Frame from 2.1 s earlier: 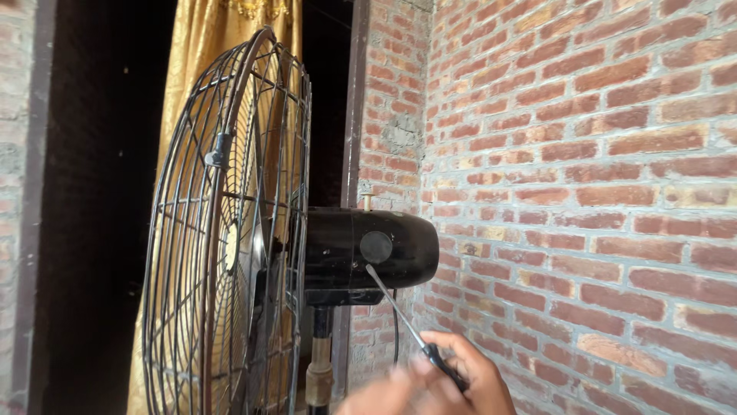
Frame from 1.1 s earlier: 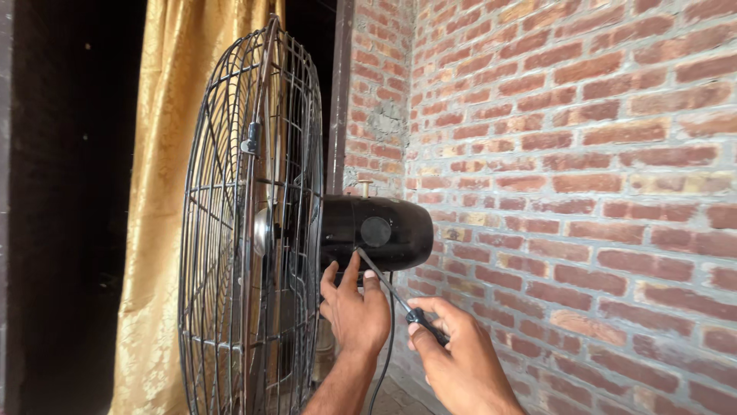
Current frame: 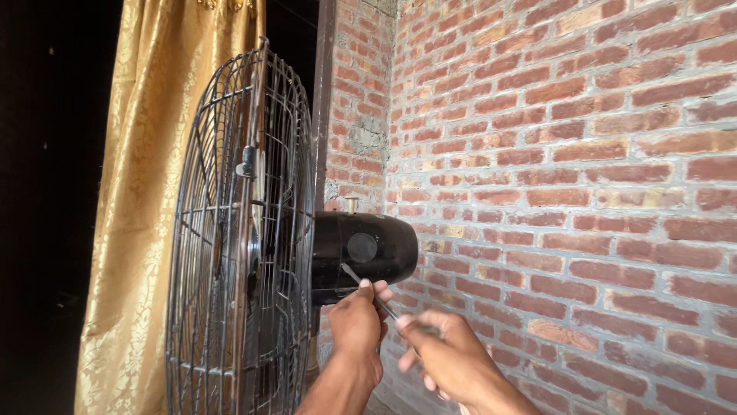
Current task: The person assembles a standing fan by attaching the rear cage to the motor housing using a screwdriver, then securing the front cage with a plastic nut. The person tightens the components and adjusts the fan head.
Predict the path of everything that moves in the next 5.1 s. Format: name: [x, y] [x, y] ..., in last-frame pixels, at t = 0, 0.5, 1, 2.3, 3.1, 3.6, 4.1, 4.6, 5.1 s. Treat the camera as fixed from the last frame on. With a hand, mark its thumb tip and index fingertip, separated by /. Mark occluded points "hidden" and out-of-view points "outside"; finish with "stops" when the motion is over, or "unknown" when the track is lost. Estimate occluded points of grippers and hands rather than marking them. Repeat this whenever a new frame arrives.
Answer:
left hand: [364, 286]/[384, 290] [365, 289]/[387, 283] [368, 275]/[384, 282] [362, 277]/[383, 282] [366, 278]/[384, 284] [364, 281]/[376, 293] [364, 280]/[348, 264] [365, 284]/[345, 267] [362, 285]/[345, 271]
right hand: [400, 329]/[412, 335] [419, 316]/[402, 340] [399, 346]/[419, 321] [401, 351]/[411, 317] [405, 333]/[423, 338] [415, 314]/[416, 337] [401, 339]/[419, 318] [399, 352]/[414, 329] [397, 338]/[408, 325]

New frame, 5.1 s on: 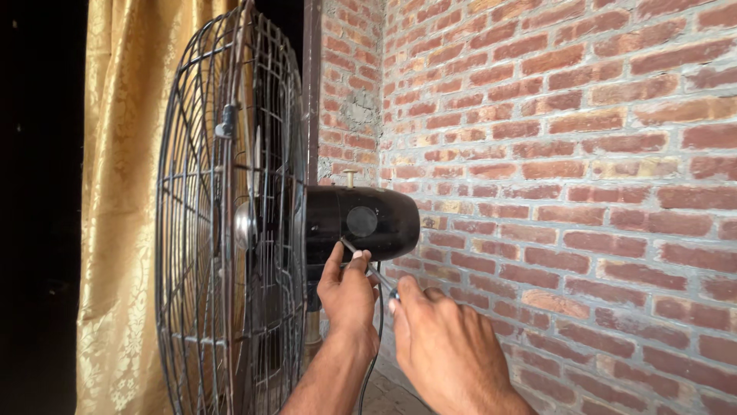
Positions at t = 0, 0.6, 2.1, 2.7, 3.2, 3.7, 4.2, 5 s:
black pedestal fan: [298, 226] [309, 222] [306, 229] [289, 225] [278, 226] [266, 228] [267, 230] [270, 223]
black-handled screwdriver: [390, 289] [394, 277] [390, 282] [448, 256] [445, 197] [434, 216] [426, 233] [440, 232]
left hand: [361, 258]/[344, 245] [342, 266]/[330, 277] [303, 258]/[300, 262] [302, 257]/[297, 267] [321, 259]/[280, 262] [320, 272]/[269, 263] [310, 292]/[279, 277] [381, 292]/[335, 199]
right hand: [399, 307]/[409, 295] [401, 292]/[422, 290] [396, 280]/[401, 291] [456, 268]/[458, 291] [434, 191]/[428, 214] [424, 212]/[418, 236] [424, 226]/[398, 250] [442, 222]/[421, 249]

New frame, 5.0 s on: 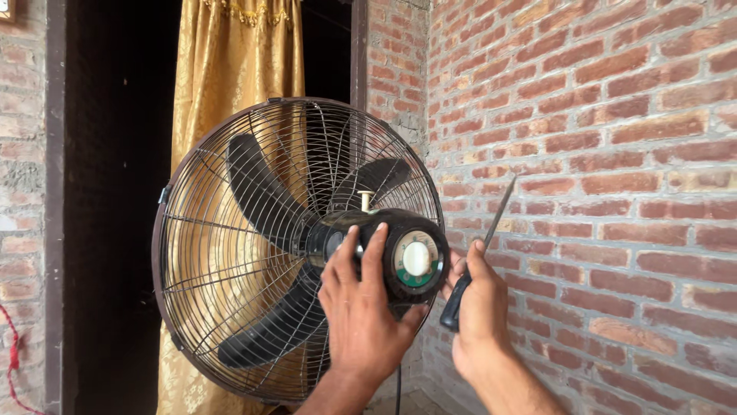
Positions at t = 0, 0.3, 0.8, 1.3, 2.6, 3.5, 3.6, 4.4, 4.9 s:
black pedestal fan: [319, 242] [321, 239] [362, 241] [391, 244] stops
black-handled screwdriver: [481, 254] [491, 262] [422, 271] [339, 316] [413, 333] [413, 328] [415, 326] [416, 317] [417, 313]
left hand: [421, 311]/[379, 221] [396, 275]/[359, 223] [294, 262]/[286, 229] [231, 260]/[216, 258] [353, 284]/[320, 218] [349, 277]/[318, 220] [350, 279]/[318, 219] [350, 281]/[320, 226] [351, 282]/[324, 223]
right hand: [483, 244]/[461, 270] [494, 252]/[455, 255] [419, 266]/[383, 279] [321, 318]/[321, 333] [423, 339]/[421, 337] [411, 344]/[428, 336] [418, 346]/[432, 340] [423, 324]/[444, 345] [420, 318]/[454, 352]

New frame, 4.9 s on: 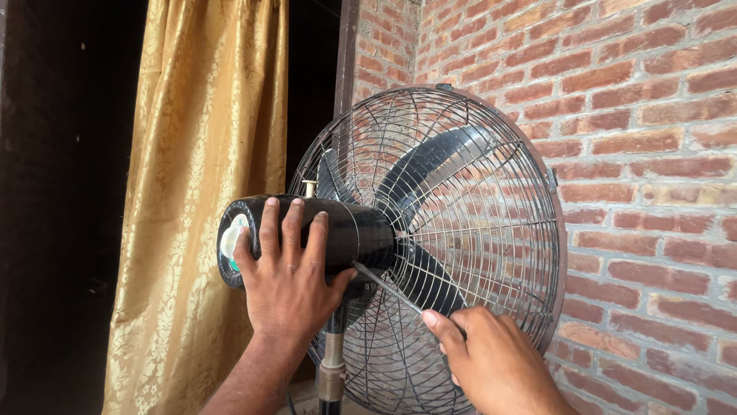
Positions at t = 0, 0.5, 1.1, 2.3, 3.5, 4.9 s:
black pedestal fan: [386, 237] [391, 232] [394, 233] [389, 239] [388, 240] [377, 166]
black-handled screwdriver: [420, 312] [431, 300] [433, 309] [422, 299] [422, 300] hidden
left hand: [348, 278]/[321, 213] [354, 278]/[318, 206] [360, 271]/[321, 196] [351, 275]/[302, 200] [354, 278]/[304, 204] [311, 190]/[291, 155]
right hand: [425, 318]/[459, 355] [426, 317]/[453, 315] [429, 324]/[457, 327] [416, 312]/[423, 289] [425, 308]/[419, 300] unknown

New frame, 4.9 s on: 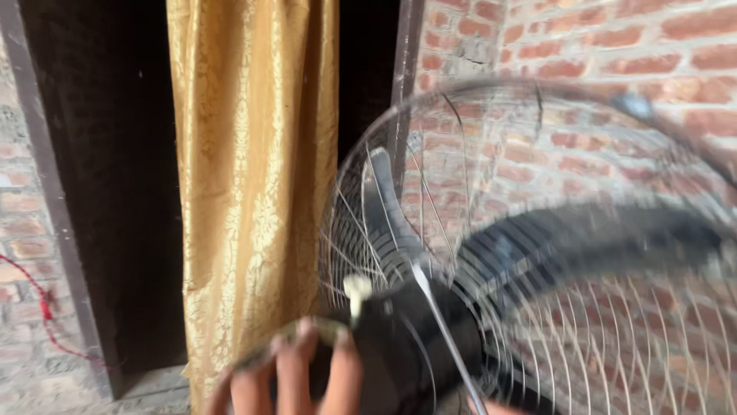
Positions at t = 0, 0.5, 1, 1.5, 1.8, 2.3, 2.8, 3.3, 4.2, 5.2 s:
black pedestal fan: [455, 329] [436, 315] [461, 271] [458, 281] [433, 269] [406, 263] [400, 265] [397, 270] [406, 271] [414, 270]
black-handled screwdriver: hidden hidden hidden [626, 359] [561, 281] [483, 228] [467, 226] [452, 217] [430, 197] [431, 181]
left hand: [364, 371]/[338, 337] [346, 374]/[345, 322] [416, 414]/[352, 277] outside/[365, 289] [419, 335]/[379, 289] [402, 310]/[389, 293] [395, 300]/[387, 302] [396, 304]/[386, 309] [391, 314]/[378, 315] [398, 307]/[383, 305]

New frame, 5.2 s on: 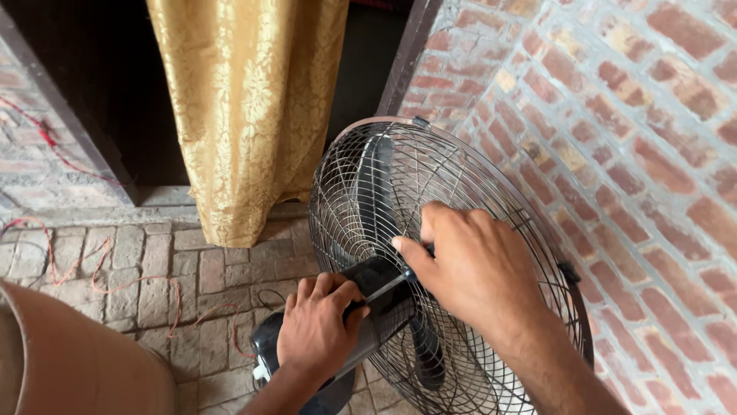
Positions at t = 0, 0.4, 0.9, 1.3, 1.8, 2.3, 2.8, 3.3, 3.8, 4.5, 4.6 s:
black pedestal fan: [386, 277] [385, 272] [394, 289] [374, 285] [378, 295] [382, 303] [381, 323] [387, 318] [382, 312] stops
black-handled screwdriver: [403, 278] [402, 285] [406, 318] [384, 321] [385, 311] [388, 317] [393, 330] [390, 298] [382, 288] [384, 298] [386, 305]
left hand: [366, 308]/[357, 297] [364, 314]/[357, 294] [364, 339]/[359, 308] [350, 341]/[350, 311] [346, 365]/[358, 337] [352, 368]/[365, 338] [348, 383]/[360, 361] [335, 376]/[362, 359] [328, 360]/[358, 351] [336, 353]/[346, 337] [335, 353]/[350, 338]
right hand: [398, 248]/[431, 247] [401, 257]/[427, 248] [411, 287]/[432, 266] [393, 316]/[406, 270] [387, 334]/[392, 304] [401, 319]/[428, 300] [402, 325]/[430, 335] [397, 290]/[416, 316] [391, 278]/[407, 302] [391, 289]/[411, 318] [392, 291]/[413, 320]

